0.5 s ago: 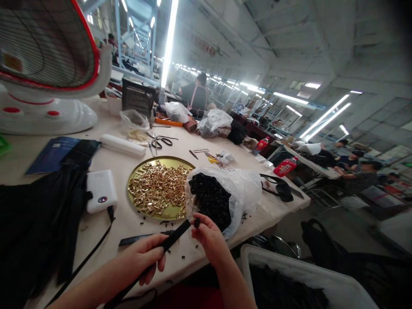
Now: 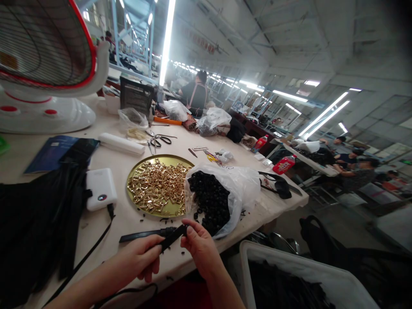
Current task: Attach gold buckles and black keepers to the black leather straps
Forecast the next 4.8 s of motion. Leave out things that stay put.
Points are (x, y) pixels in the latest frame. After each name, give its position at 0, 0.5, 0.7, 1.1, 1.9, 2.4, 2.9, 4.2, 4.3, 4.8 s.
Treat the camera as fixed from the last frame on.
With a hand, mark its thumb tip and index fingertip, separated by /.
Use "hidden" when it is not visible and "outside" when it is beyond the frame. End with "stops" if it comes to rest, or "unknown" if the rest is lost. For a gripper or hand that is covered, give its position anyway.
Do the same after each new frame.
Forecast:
black leather strap: (161, 247) (147, 268) (147, 272) (160, 247) (161, 248) (163, 252) (162, 250) (148, 231) (148, 232) (150, 237)
small black keeper loop: (185, 228) (182, 233) (182, 235) (174, 237) (175, 237) (170, 246) (171, 243) hidden hidden hidden
left hand: (170, 249)/(169, 251) (171, 243)/(175, 247) (171, 249)/(178, 247) (168, 247)/(175, 246) (167, 248)/(172, 246) (166, 250)/(171, 257) (164, 253)/(161, 265) (161, 233)/(157, 237) (161, 236)/(158, 241) (160, 241)/(156, 247)
right hand: (187, 228)/(183, 222) (187, 232)/(186, 228) (188, 231)/(185, 226) (179, 240)/(180, 234) (181, 238)/(180, 239) (176, 244)/(175, 242) (175, 243)/(174, 239) (157, 238)/(160, 237) (159, 236)/(158, 236) (157, 246)/(160, 235)

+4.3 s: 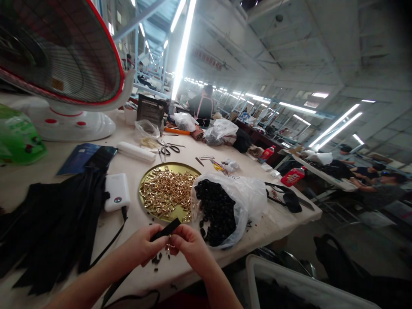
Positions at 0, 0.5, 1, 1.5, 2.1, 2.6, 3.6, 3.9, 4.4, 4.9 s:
black leather strap: (160, 233) (161, 238) (163, 246) (166, 244) (168, 244) (169, 242) (167, 250) (168, 253) (169, 250) (173, 250)
gold buckle: (169, 243) (172, 241) (176, 236) (175, 243) (174, 245) (173, 244) (171, 249) (172, 251) (181, 240) (185, 239)
left hand: (171, 238)/(167, 243) (170, 242)/(166, 248) (171, 248)/(170, 254) (175, 248)/(167, 256) (176, 245)/(170, 254) (175, 244)/(169, 256) (174, 248)/(168, 261) (173, 249)/(165, 262) (174, 254)/(167, 265) (178, 256)/(169, 265)
right hand: (170, 237)/(168, 238) (167, 247)/(169, 237) (180, 236)/(180, 233) (179, 238)/(178, 249) (179, 238)/(177, 244) (177, 240)/(178, 242) (174, 246)/(172, 247) (177, 246)/(173, 247) (174, 248)/(174, 246) (178, 248)/(178, 247)

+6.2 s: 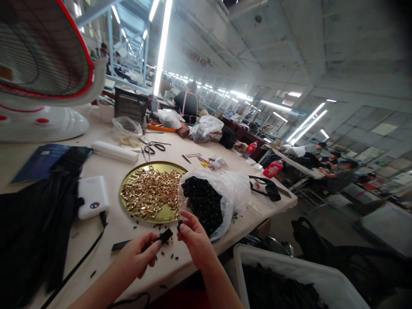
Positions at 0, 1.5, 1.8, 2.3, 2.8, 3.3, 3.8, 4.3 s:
black leather strap: (156, 242) (151, 244) (151, 242) (150, 246) (153, 250) (154, 244) (151, 255) (152, 258)
gold buckle: (161, 238) (154, 241) (154, 239) (154, 243) (153, 244) (152, 245) (158, 245) (171, 245)
small black keeper loop: (180, 224) (166, 237) (166, 235) (162, 240) (160, 245) hidden hidden hidden
left hand: (162, 243)/(160, 247) (156, 247)/(156, 250) (157, 243)/(154, 251) (156, 249)/(156, 255) (161, 252)/(159, 256) (156, 251)/(151, 249) (159, 253)/(157, 261) (156, 261)/(158, 261)
right hand: (181, 226)/(181, 218) (170, 235)/(169, 238) (168, 237)/(170, 236) (166, 240)/(167, 239) (165, 243)/(162, 245) (155, 249)/(158, 250) (165, 243)/(162, 250) (168, 244)/(169, 252)

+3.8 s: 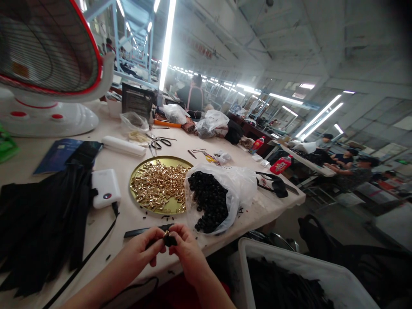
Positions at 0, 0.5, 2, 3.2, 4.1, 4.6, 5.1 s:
black leather strap: (161, 241) (161, 244) (159, 250) (145, 239) stops
black leather strap: hidden hidden hidden (87, 214) (137, 211) (146, 248) (152, 255)
gold buckle: (167, 233) (179, 234) (174, 242) (177, 230) stops
small black keeper loop: hidden hidden hidden hidden (200, 210) (191, 217) (183, 225)
left hand: (169, 240)/(166, 247) (166, 247)/(167, 247) (155, 253)/(157, 256) (96, 209)/(99, 206) (154, 197)/(152, 200) (168, 229)/(172, 228) (171, 238)/(176, 240)
right hand: (174, 232)/(171, 237) (177, 233)/(178, 240) (170, 246)/(172, 244) (180, 232)/(182, 222) (203, 212)/(200, 210) (193, 215)/(193, 218) (187, 223)/(184, 222)

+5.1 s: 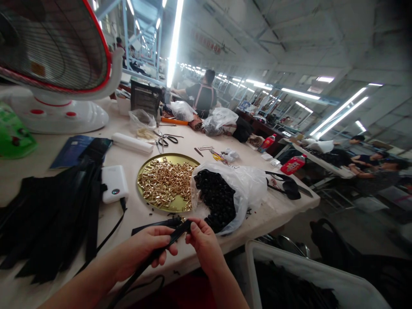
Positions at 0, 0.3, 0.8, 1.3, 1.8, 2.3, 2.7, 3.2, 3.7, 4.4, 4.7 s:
black leather strap: (156, 253) (154, 260) (156, 237) (155, 244) (163, 247) (162, 254) (164, 255) (166, 243) (164, 257) (165, 249) (155, 225)
small black keeper loop: (189, 224) (189, 228) (188, 229) (184, 236) (183, 239) (183, 241) (183, 241) (184, 236) (181, 241) (176, 242) hidden
left hand: (176, 238)/(181, 240) (178, 241)/(182, 241) (169, 237)/(179, 228) (170, 242)/(175, 235) (169, 251)/(177, 242) (168, 258)/(174, 247) (172, 260)/(175, 251) (170, 244)/(169, 259) (173, 251)/(171, 267) (168, 255)/(174, 244) (162, 230)/(162, 234)
right hand: (193, 223)/(189, 221) (191, 226)/(189, 224) (191, 226)/(189, 225) (187, 233)/(186, 231) (185, 235)/(186, 235) (185, 236)/(185, 236) (185, 236)/(185, 235) (188, 233)/(187, 230) (185, 236)/(183, 236) (174, 243)/(174, 241) (173, 223)/(171, 226)

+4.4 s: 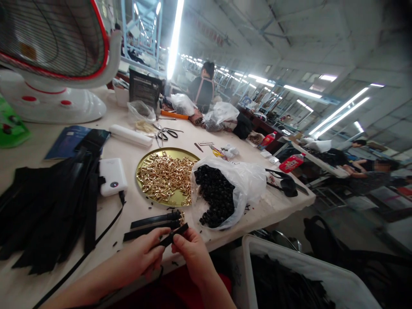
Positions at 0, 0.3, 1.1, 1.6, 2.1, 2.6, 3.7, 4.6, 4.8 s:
black leather strap: (165, 242) (154, 219) (148, 214) (153, 223) (155, 230) (157, 231) (162, 233) stops
gold buckle: hidden hidden (169, 214) (167, 228) (164, 238) (163, 240) (168, 236) (183, 222) (179, 227)
left hand: (167, 248)/(173, 237) (162, 223)/(162, 228) (164, 211)/(162, 217) (168, 224)/(166, 228) (164, 234)/(164, 239) (163, 237)/(162, 244) (167, 235)/(168, 239) (168, 238)/(166, 246) (164, 238)/(164, 246)
right hand: (174, 237)/(173, 234) (172, 217)/(170, 219) (172, 214)/(173, 216) (164, 233)/(168, 231) (169, 228)/(168, 236) (167, 231)/(166, 239) (171, 234)/(168, 232) (184, 225)/(182, 222) (186, 222)/(179, 218)

